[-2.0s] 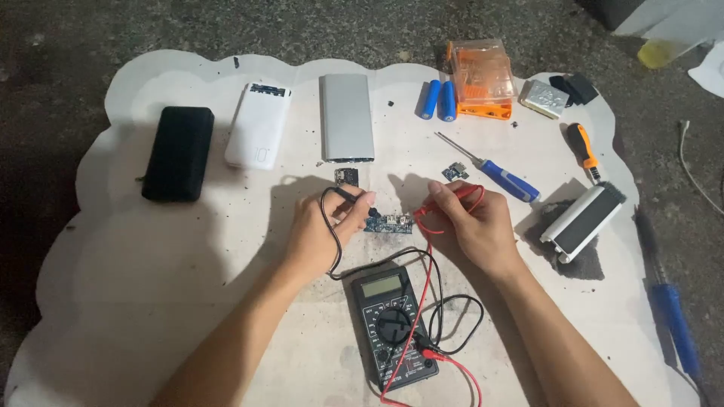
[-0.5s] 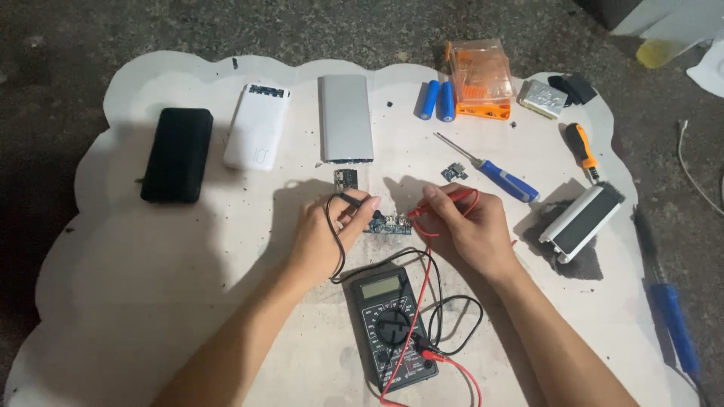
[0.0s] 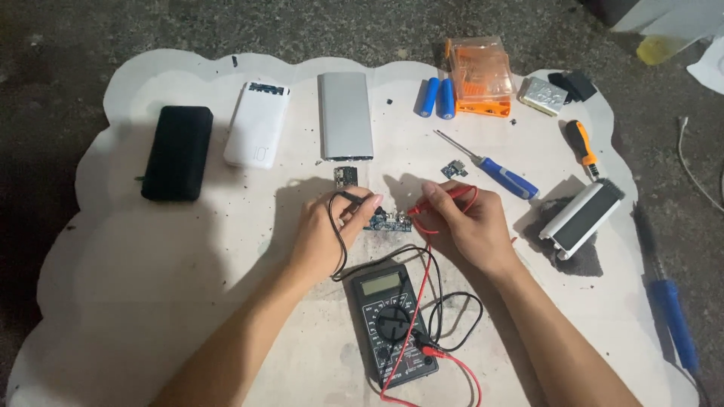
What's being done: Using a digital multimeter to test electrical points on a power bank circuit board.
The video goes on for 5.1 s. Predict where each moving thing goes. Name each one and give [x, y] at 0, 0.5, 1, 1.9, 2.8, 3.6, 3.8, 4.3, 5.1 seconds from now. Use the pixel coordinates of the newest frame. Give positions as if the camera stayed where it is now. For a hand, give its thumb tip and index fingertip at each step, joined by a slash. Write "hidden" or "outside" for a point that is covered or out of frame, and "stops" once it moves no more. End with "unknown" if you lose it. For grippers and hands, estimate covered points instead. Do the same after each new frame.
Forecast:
left hand: [378, 195]/[378, 200] [375, 196]/[376, 202] [378, 201]/[378, 206] [371, 196]/[369, 204] [371, 198]/[365, 209] [371, 195]/[363, 208] [370, 194]/[365, 212] stops

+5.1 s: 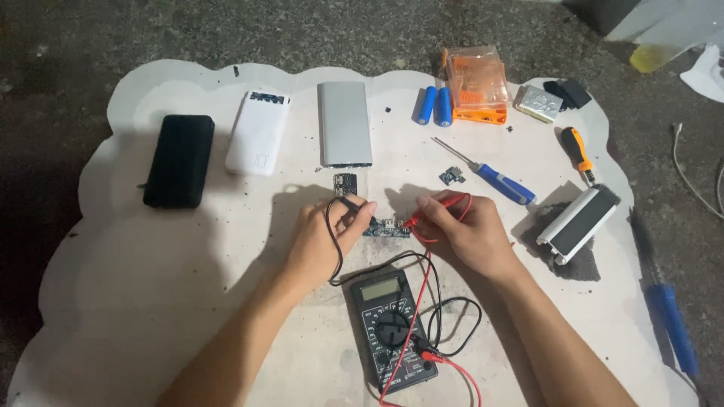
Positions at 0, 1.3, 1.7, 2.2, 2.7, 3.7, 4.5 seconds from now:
red multimeter probe: [432, 210] [425, 222] [428, 217] [427, 218] [428, 216] [450, 205] [441, 211]
right hand: [419, 202]/[418, 216] [406, 216]/[408, 228] [410, 212]/[412, 226] [412, 215]/[415, 226] [412, 213]/[415, 226] [437, 202]/[436, 214] [422, 209]/[420, 218]

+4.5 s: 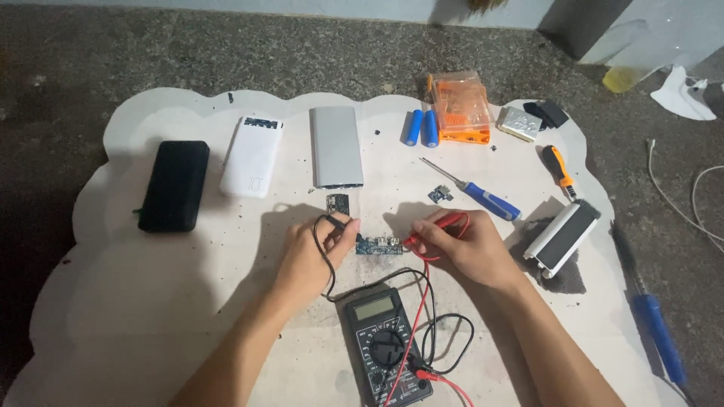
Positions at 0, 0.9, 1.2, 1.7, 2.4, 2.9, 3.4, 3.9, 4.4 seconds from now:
red multimeter probe: [431, 230] [425, 249] [427, 233] [432, 229] [433, 229] [438, 222] [433, 232] [437, 227] [432, 236]
right hand: [413, 228]/[411, 237] [397, 247]/[397, 245] [413, 230]/[414, 240] [417, 226]/[421, 241] [417, 225]/[420, 242] [429, 215]/[429, 228] [417, 231]/[417, 238] [421, 225]/[422, 236] [417, 235]/[417, 242]

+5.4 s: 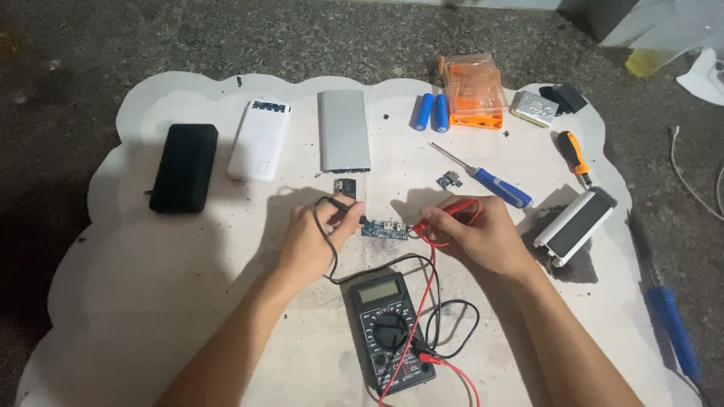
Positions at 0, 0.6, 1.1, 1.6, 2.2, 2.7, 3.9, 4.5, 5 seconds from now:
red multimeter probe: [440, 216] [427, 223] [423, 230] [427, 222] [426, 226] [429, 222] [432, 213] [431, 210] [435, 206]
long blue circuit board: [385, 230] [383, 232] [381, 231] [381, 230] [382, 232] [382, 231] [384, 223] [384, 215] [387, 209]
right hand: [425, 214]/[426, 224] [408, 221]/[408, 228] [399, 232]/[404, 234] [405, 224]/[405, 226] [403, 226]/[404, 224] [405, 225]/[404, 226] [415, 210]/[412, 216] [412, 210]/[408, 211] [412, 205]/[410, 203]

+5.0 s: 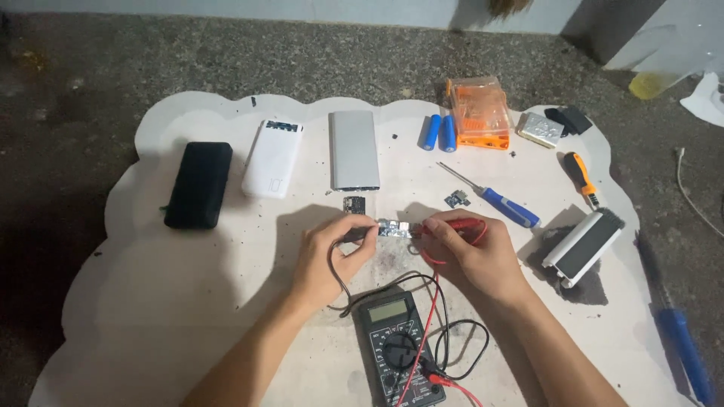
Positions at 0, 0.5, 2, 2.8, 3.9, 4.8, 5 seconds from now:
red multimeter probe: [441, 226] [441, 227] [457, 220] [444, 233] [446, 233] [438, 234] [437, 233]
long blue circuit board: [394, 228] [393, 231] [395, 236] [397, 244] stops
left hand: [383, 232]/[379, 226] [375, 227]/[374, 225] [374, 227]/[377, 227] [377, 230]/[379, 234] [369, 236]/[371, 244] [375, 233]/[374, 242] [375, 235]/[376, 242]
right hand: [418, 225]/[416, 223] [423, 227]/[419, 225] [431, 215]/[428, 218] [414, 233]/[410, 238] [436, 230]/[435, 243] [420, 233]/[419, 234] [417, 237]/[415, 234]

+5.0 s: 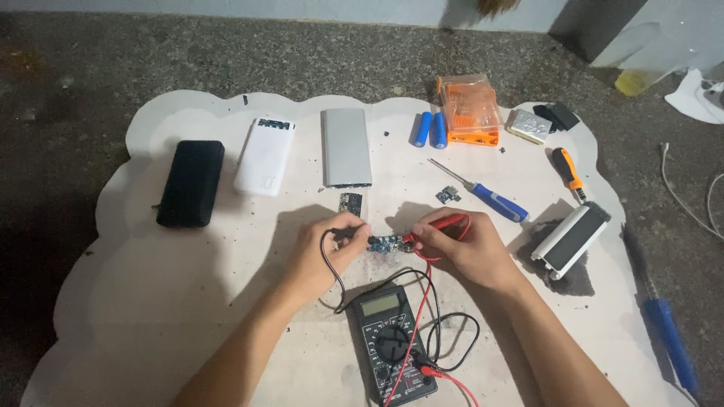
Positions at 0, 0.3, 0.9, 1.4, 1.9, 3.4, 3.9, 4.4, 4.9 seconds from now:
black multimeter probe: [348, 233] [349, 233] [179, 184] [345, 218] [337, 164] [352, 248] [377, 271] [330, 228] [350, 234]
red multimeter probe: [430, 228] [433, 227] [435, 226] [463, 195] [451, 198] [429, 242] [418, 259] [438, 236] [433, 240]
small black circuit board: [350, 205] [350, 205] [350, 205] [348, 208] [353, 238] [353, 238] [353, 238] [353, 238] hidden
silver power bank: [346, 147] [346, 147] [346, 147] [346, 147] [344, 145] [375, 199] stops
left hand: [369, 231]/[370, 238] [372, 231]/[371, 239] [177, 151]/[204, 179] [360, 228]/[344, 209] [366, 169]/[332, 165] [344, 245]/[367, 233] [356, 277]/[372, 265] [339, 214]/[352, 228] [369, 239]/[371, 229]
right hand: [410, 233]/[408, 229] [418, 231]/[413, 228] [415, 219]/[407, 225] [479, 202]/[446, 179] [447, 204]/[431, 188] [422, 256]/[407, 243] [410, 266]/[396, 257] [432, 247]/[421, 237] [418, 249]/[412, 242]

